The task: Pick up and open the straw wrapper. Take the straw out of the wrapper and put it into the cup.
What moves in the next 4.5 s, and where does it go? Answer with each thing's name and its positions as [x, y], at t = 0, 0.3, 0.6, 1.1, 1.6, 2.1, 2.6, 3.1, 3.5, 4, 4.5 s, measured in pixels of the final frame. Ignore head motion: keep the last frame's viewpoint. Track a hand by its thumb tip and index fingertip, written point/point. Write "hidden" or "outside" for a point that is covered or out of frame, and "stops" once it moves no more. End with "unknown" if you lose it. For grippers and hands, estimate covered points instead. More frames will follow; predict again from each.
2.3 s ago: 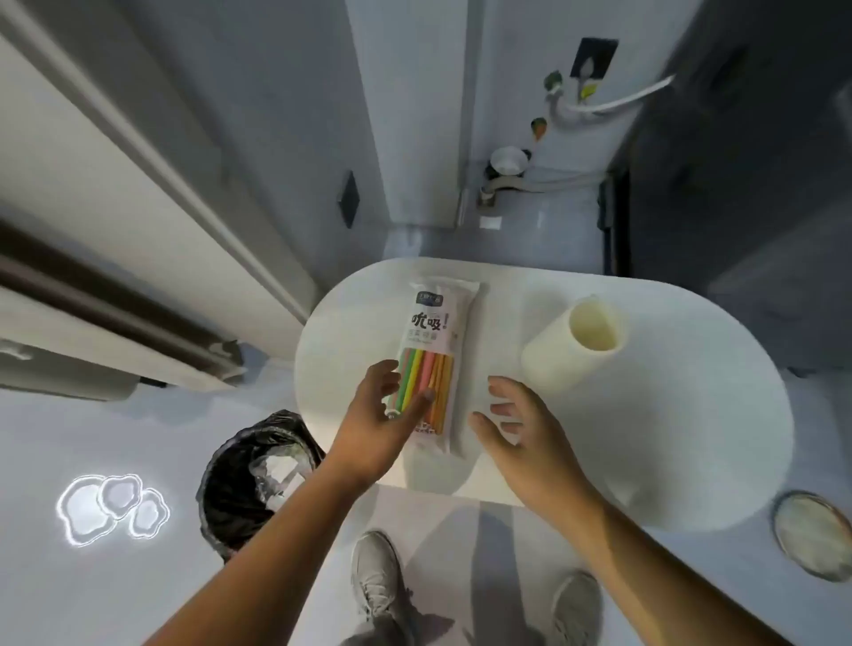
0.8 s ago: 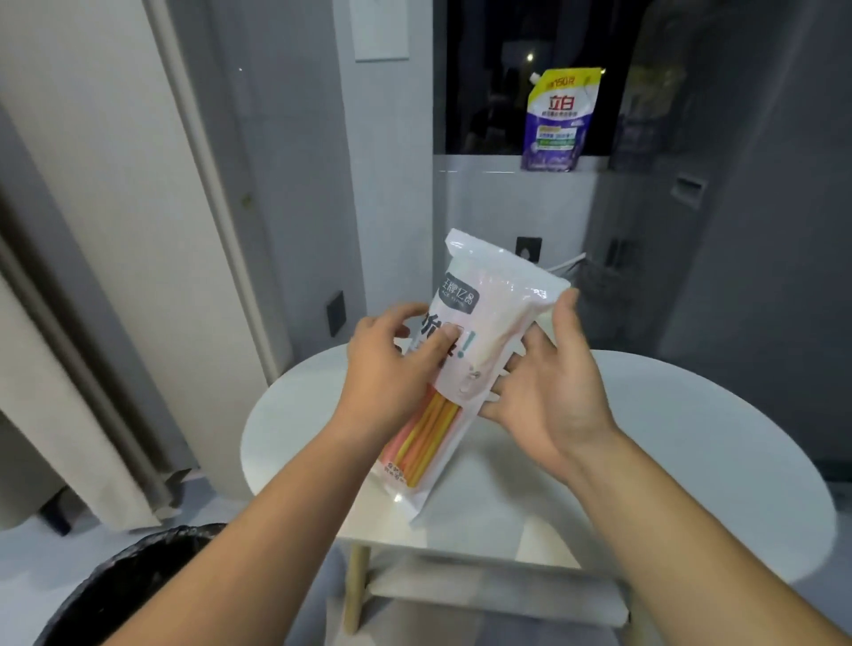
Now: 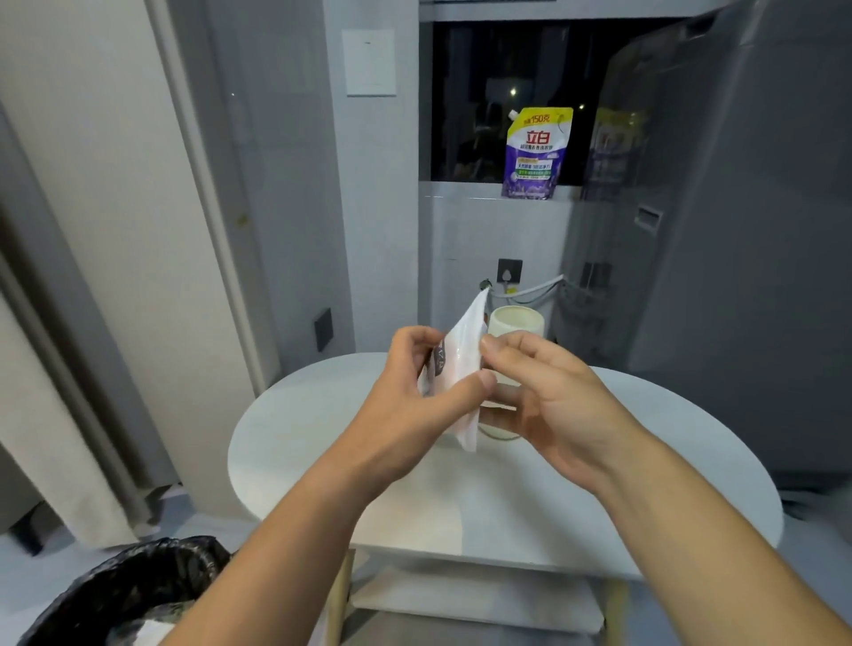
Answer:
plastic straw package: [457, 370] [448, 380] [449, 383] [449, 382] [453, 392] [452, 384] [451, 387] [453, 384] [421, 369] [345, 361] [353, 318]
left hand: [490, 378]/[456, 346] [471, 392]/[440, 377] [464, 393]/[433, 389] [460, 387]/[435, 394] [454, 386]/[452, 406] [454, 388]/[457, 405] [442, 375]/[447, 394] [425, 342]/[410, 361] [382, 351]/[449, 377] [402, 335]/[401, 341] [440, 336]/[413, 324]
right hand: [481, 341]/[475, 361] [462, 358]/[463, 371] [464, 367]/[455, 382] [462, 369]/[450, 385] [460, 374]/[442, 394] [457, 376]/[455, 398] [461, 367]/[474, 368] [494, 364]/[469, 339] [481, 359]/[467, 345] [515, 382]/[462, 389] [516, 382]/[489, 389]

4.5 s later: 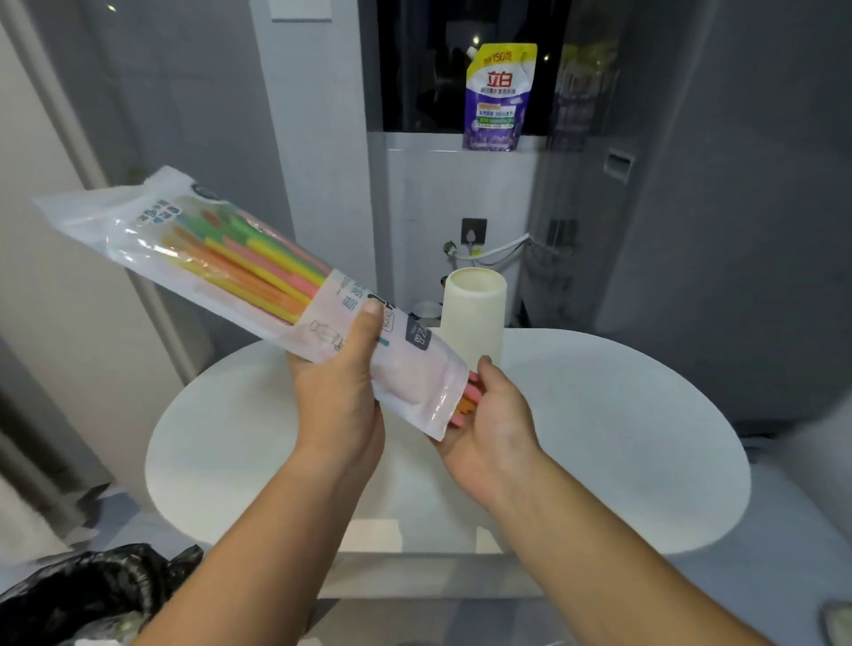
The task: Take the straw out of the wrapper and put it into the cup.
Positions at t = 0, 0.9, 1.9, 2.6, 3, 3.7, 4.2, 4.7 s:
plastic straw package: [273, 290] [249, 358] [263, 370] [256, 369] [231, 359] [261, 361] [283, 363] [281, 365]
bunch of green and pink straws: hidden [435, 359] [482, 335] [492, 322] [545, 282] [609, 211] [531, 208] [492, 260]
left hand: [380, 308]/[352, 295] [321, 322]/[313, 319] [324, 328]/[330, 321] [319, 328]/[323, 323] [292, 317]/[299, 309] [318, 323]/[325, 317] [333, 328]/[337, 321] [336, 330]/[338, 325]
right hand: [475, 357]/[444, 367] [465, 332]/[461, 356] [500, 304]/[487, 326] [505, 293]/[491, 312] [583, 240]/[581, 262] [640, 165]/[640, 198] [531, 171]/[542, 195] [475, 238]/[511, 242]

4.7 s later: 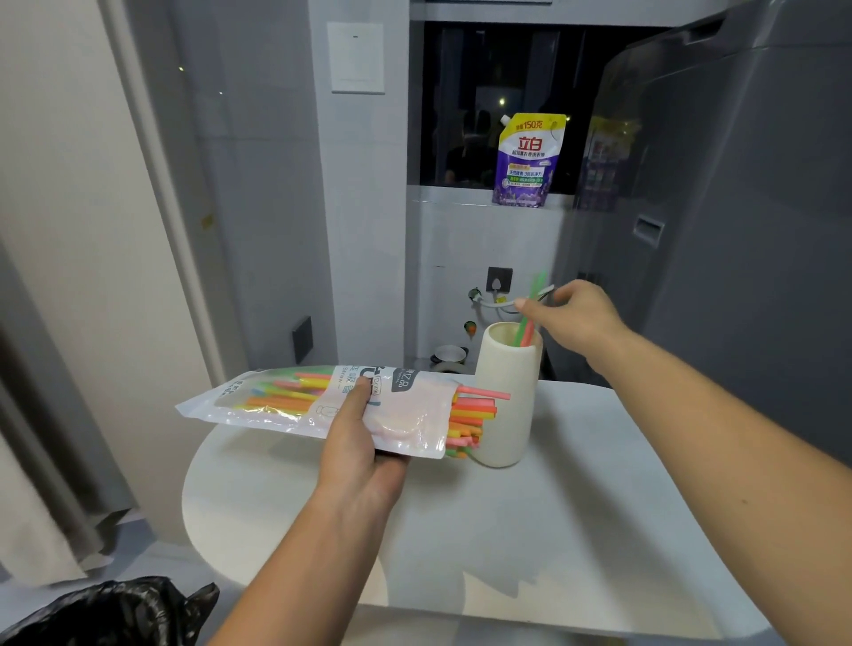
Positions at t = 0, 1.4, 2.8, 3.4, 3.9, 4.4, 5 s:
plastic straw package: [326, 406] [310, 402] [302, 407] [287, 407] [301, 408] [310, 407] [317, 408]
bunch of green and pink straws: [530, 317] [512, 310] stops
bunch of pink, orange and yellow straws: hidden [487, 402] [522, 381] [589, 347] [662, 306] [668, 266] [586, 269]
left hand: [380, 376]/[381, 370] [364, 372]/[357, 366] [361, 374]/[359, 369] [346, 376]/[347, 367] [358, 379]/[357, 374] [369, 381]/[365, 377] [374, 386]/[366, 382]
right hand: [514, 295]/[547, 299] [490, 388]/[489, 387] [515, 355]/[499, 374] [612, 310]/[604, 336] [697, 264]/[692, 293] [679, 221]/[679, 254] [572, 240]/[583, 261]

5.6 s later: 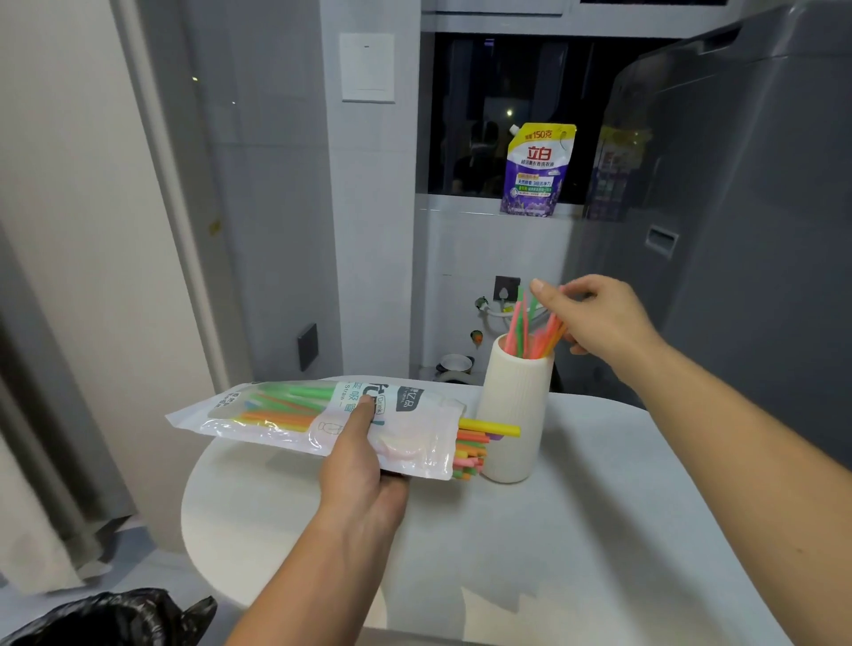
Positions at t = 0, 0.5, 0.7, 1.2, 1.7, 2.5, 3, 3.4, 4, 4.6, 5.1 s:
plastic straw package: [326, 421] [312, 407] [305, 388] [303, 411] [319, 418] [300, 419] [311, 419] [327, 421] [335, 420] [337, 420] [321, 382]
bunch of purple, yellow and orange straws: hidden hidden [494, 444] [504, 412] [523, 413] [597, 352] [674, 307] [658, 276] [565, 295] hidden hidden
left hand: [382, 396]/[376, 391] [377, 381]/[372, 374] [384, 371]/[374, 364] [367, 382]/[361, 376] [381, 391]/[381, 386] [361, 386]/[362, 378] [373, 391]/[375, 384] [386, 396]/[384, 390] [388, 398]/[384, 392] [389, 393]/[389, 388] [395, 373]/[377, 362]
right hand: [532, 274]/[558, 292] [525, 377]/[502, 420] [482, 412]/[472, 430] [518, 399]/[515, 401] [511, 392]/[509, 393] [636, 314]/[627, 332] [726, 257]/[714, 280] [679, 222]/[666, 254] [545, 271]/[564, 295] [548, 270]/[570, 241] [524, 420]/[483, 456]

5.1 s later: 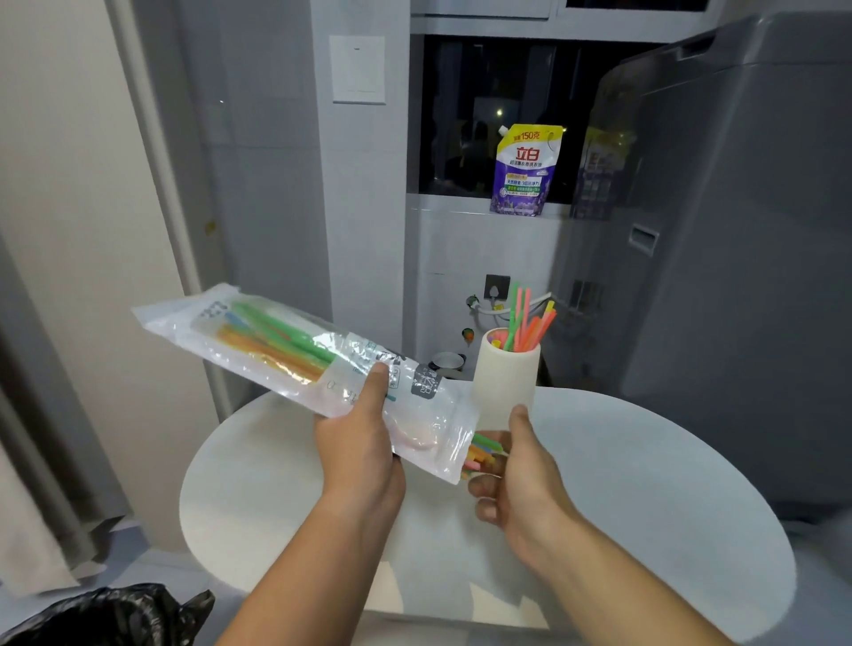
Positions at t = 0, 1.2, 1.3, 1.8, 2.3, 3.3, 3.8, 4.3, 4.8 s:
plastic straw package: [317, 376] [324, 411] [332, 414] [336, 416] [312, 419] [337, 420] stops
bunch of green, blue and yellow straws: [485, 449] [512, 415] [521, 422] [529, 400] [597, 344] [628, 246] [578, 264] [528, 315] [525, 324]
left hand: [388, 366]/[371, 356] [384, 389]/[376, 382] [391, 391]/[388, 385] [391, 397]/[388, 389] [365, 394]/[365, 388] [388, 397]/[389, 388] [391, 398]/[391, 390] [389, 396]/[390, 387] [387, 393]/[387, 384]
right hand: [511, 409]/[473, 444] [514, 386]/[511, 411] [487, 397]/[482, 401] [525, 371]/[517, 404] [621, 299]/[612, 326] [624, 200]/[635, 227] [563, 231]/[581, 252] [517, 257]/[558, 254] [529, 262]/[545, 253]

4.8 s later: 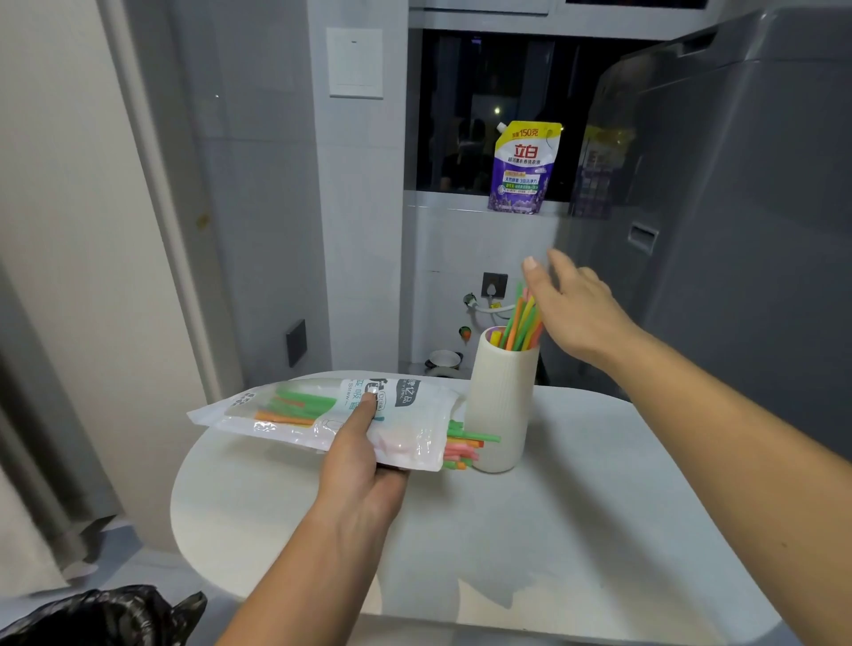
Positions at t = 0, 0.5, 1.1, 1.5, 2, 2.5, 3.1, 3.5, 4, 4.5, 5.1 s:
plastic straw package: [330, 418] [322, 382] [333, 388] [327, 411] [329, 414] [328, 413] [331, 413] [334, 416] [338, 415] [319, 415] [310, 415]
bunch of green and orange straws: hidden hidden [484, 452] [492, 428] [511, 422] [518, 419] [526, 403] [536, 404] [540, 388] [573, 357] [671, 294]
left hand: [383, 392]/[384, 383] [390, 370]/[376, 360] [395, 375]/[382, 365] [387, 392]/[382, 385] [389, 396]/[384, 390] [390, 393]/[384, 387] [391, 395]/[384, 389] [394, 398]/[390, 393] [395, 397]/[392, 390] [371, 394]/[368, 389] [365, 394]/[359, 390]
right hand: [529, 259]/[545, 250] [511, 416]/[472, 454] [491, 422]/[480, 453] [522, 410]/[511, 430] [529, 389]/[530, 422] [499, 406]/[503, 410] [522, 383]/[521, 400] [511, 385]/[514, 401] [519, 368]/[511, 395] [590, 324]/[578, 359] [703, 248]/[693, 281]

